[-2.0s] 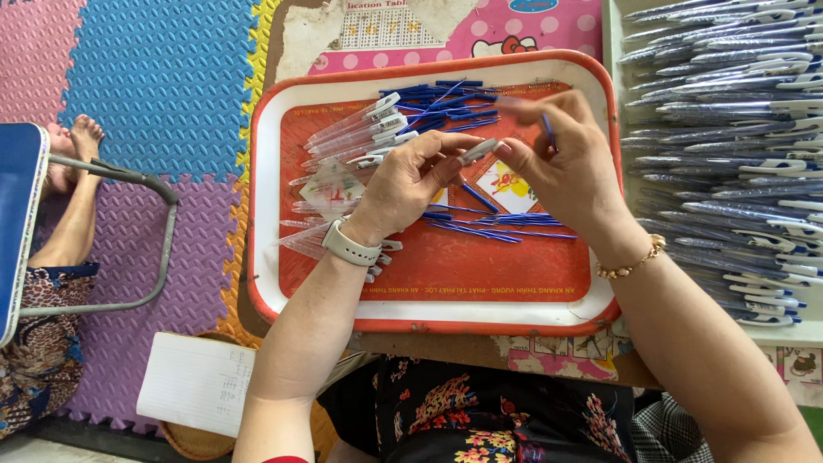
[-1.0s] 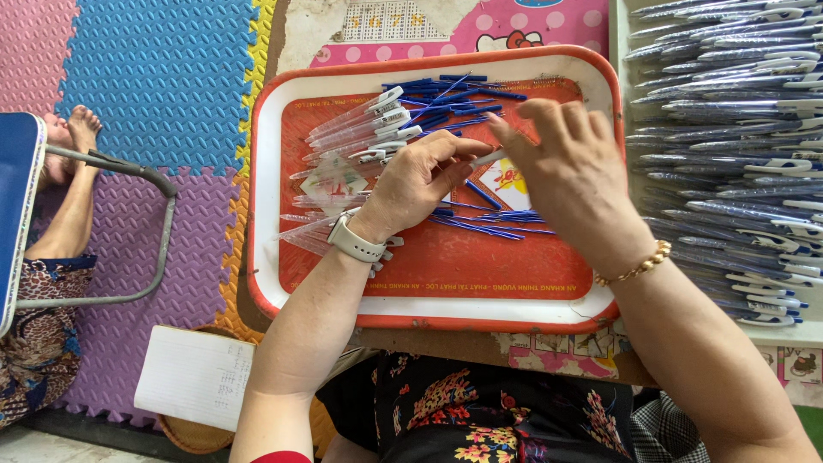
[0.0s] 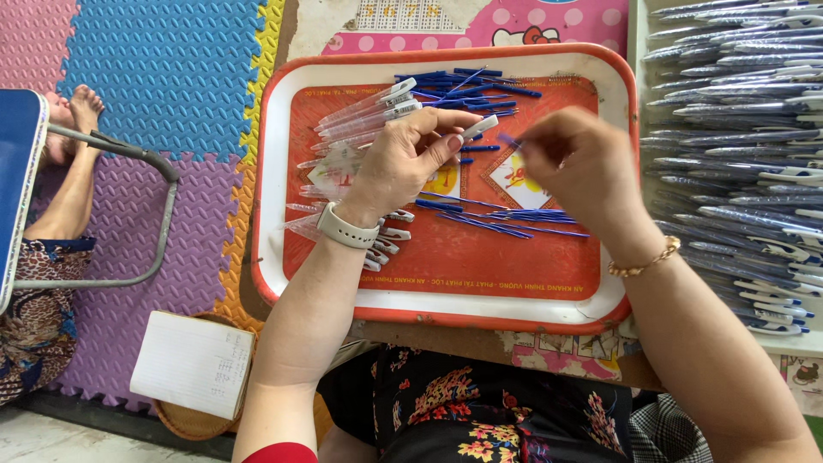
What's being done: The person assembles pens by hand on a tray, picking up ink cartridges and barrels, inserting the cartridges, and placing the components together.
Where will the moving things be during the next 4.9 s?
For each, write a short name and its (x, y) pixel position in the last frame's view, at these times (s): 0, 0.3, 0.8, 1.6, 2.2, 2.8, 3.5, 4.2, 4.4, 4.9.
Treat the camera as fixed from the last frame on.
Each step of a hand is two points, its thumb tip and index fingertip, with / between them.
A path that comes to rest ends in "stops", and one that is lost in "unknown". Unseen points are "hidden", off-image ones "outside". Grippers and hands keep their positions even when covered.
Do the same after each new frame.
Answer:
clear pen barrel with white clip: (473, 131) (480, 139) (489, 148) (508, 138) (506, 145) (506, 149) (498, 162) hidden hidden hidden
blue pen plunger: (512, 141) (527, 129) (537, 125) (557, 112) hidden hidden hidden hidden hidden hidden
left hand: (460, 138)/(473, 118) (469, 145)/(482, 127) (479, 156)/(496, 137) (482, 154)/(499, 143) (481, 164)/(497, 156) (480, 167)/(496, 158) (493, 169)/(499, 161) (473, 149)/(483, 143) (458, 136)/(469, 129) (452, 165)/(441, 158)
right hand: (528, 150)/(523, 138) (544, 131)/(536, 118) (540, 123)/(549, 118) (541, 114)/(547, 113) (546, 116)/(546, 129) (540, 124)/(552, 137) (506, 164)/(502, 158) (725, 129)/(741, 72) (702, 135)/(727, 73) (556, 138)/(557, 135)

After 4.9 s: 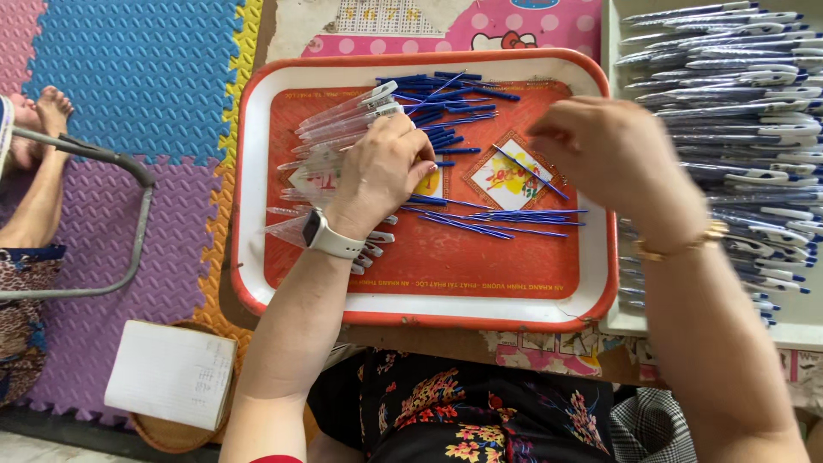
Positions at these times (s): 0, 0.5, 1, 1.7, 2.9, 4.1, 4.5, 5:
clear pen barrel with white clip: hidden hidden (387, 166) (412, 164) (471, 160) (468, 150) (461, 146) (446, 136)
thin blue ink cartridge: (530, 171) (530, 171) (530, 171) (530, 171) (530, 171) (530, 171) (508, 168) (513, 144)
left hand: (435, 167)/(424, 160) (442, 146)/(435, 143) (383, 170)/(378, 157) (418, 169)/(407, 156) (474, 172)/(482, 148) (471, 166)/(477, 136) (460, 154)/(468, 132) (441, 143)/(450, 127)
right hand: (535, 140)/(537, 137) (473, 163)/(475, 157) (519, 135)/(524, 123) (521, 164)/(539, 164) (504, 145)/(509, 128) (517, 133)/(516, 123) (536, 179)/(545, 178) (522, 158)/(523, 141)

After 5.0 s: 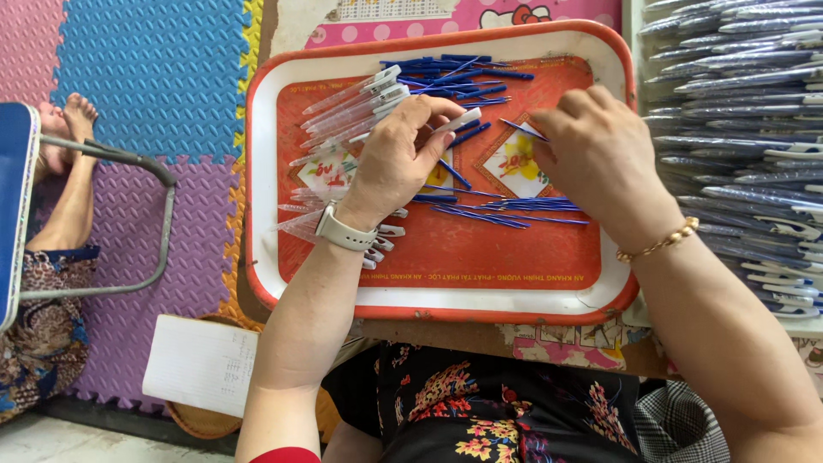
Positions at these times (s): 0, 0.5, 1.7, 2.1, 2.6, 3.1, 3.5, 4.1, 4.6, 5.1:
clear pen barrel with white clip: (455, 123) (455, 125) (470, 136) (474, 139) (472, 142) (428, 93) (450, 110) (476, 129) (485, 131) (491, 132)
thin blue ink cartridge: (525, 130) (513, 135) (506, 127) hidden hidden hidden hidden hidden hidden hidden
blue pen plunger: (454, 174) (454, 174) (454, 174) (454, 174) (454, 174) (454, 174) (473, 171) (541, 111) (528, 112) (519, 117)
left hand: (451, 132)/(460, 114) (453, 132)/(464, 113) (470, 143)/(479, 126) (474, 145)/(484, 131) (474, 146)/(486, 127) (431, 109)/(434, 88) (449, 121)/(458, 104) (476, 140)/(486, 119) (482, 143)/(493, 125) (483, 146)/(495, 135)
right hand: (539, 143)/(539, 125) (532, 157)/(534, 122) (548, 133)/(517, 119) (525, 124)/(496, 100) (488, 168)/(503, 66) (452, 191)/(438, 174) (496, 175)/(466, 155) (531, 117)/(543, 103) (540, 106)/(556, 103) (531, 113)/(529, 103)

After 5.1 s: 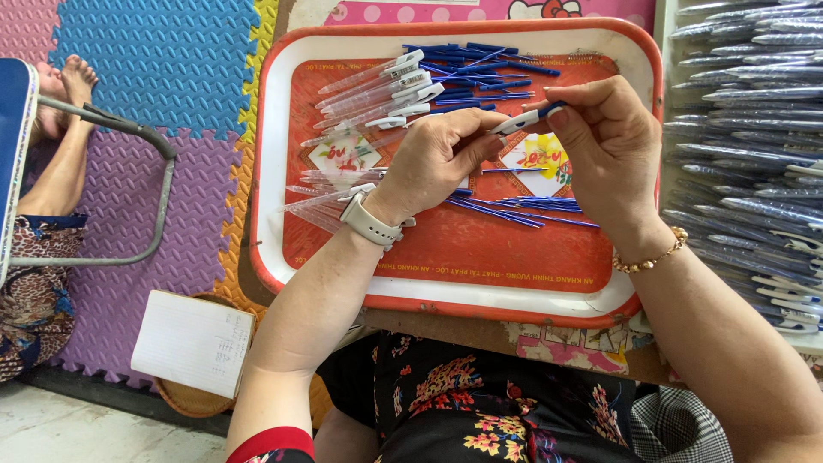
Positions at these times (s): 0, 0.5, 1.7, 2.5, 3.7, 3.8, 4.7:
clear pen barrel with white clip: (512, 125) (530, 110) (527, 116) hidden hidden hidden hidden
blue pen plunger: (552, 109) (581, 87) hidden hidden hidden hidden hidden
clear pen barrel with white clip: hidden hidden hidden hidden (420, 119) (422, 118) (460, 114)
left hand: (502, 139)/(515, 128) (501, 141)/(509, 111) (501, 133)/(514, 121) (483, 117)/(488, 108) (425, 130)/(421, 113) (428, 127)/(421, 114) (465, 121)/(462, 112)
right hand: (554, 108)/(553, 97) (590, 84)/(593, 82) (564, 98)/(563, 86) outside (496, 153)/(504, 153) (496, 153)/(506, 152) (501, 145)/(493, 144)

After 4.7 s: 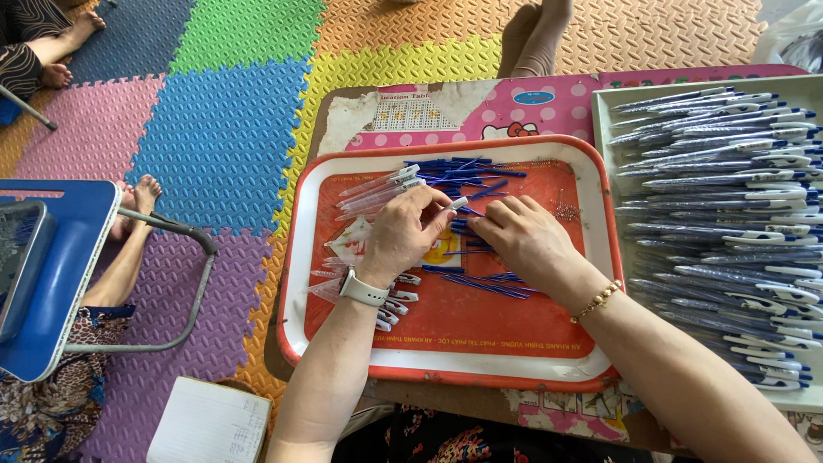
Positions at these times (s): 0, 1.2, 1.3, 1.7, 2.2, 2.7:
clear pen barrel with white clip: (451, 207) (449, 201) (448, 201) (473, 218) (482, 222) (482, 217)
thin blue ink cartridge: (473, 252) (474, 260) (476, 256) (535, 192) (540, 185) (539, 184)
left hand: (455, 213)/(452, 206) (452, 205)/(450, 197) (451, 205)/(449, 196) (477, 222)/(476, 211) (481, 228)/(482, 217) (483, 226)/(483, 215)
right hand: (488, 229)/(481, 229) (503, 256)/(500, 254) (499, 260)/(498, 252) (539, 191)/(551, 175) (549, 183)/(567, 180) (541, 185)/(574, 146)

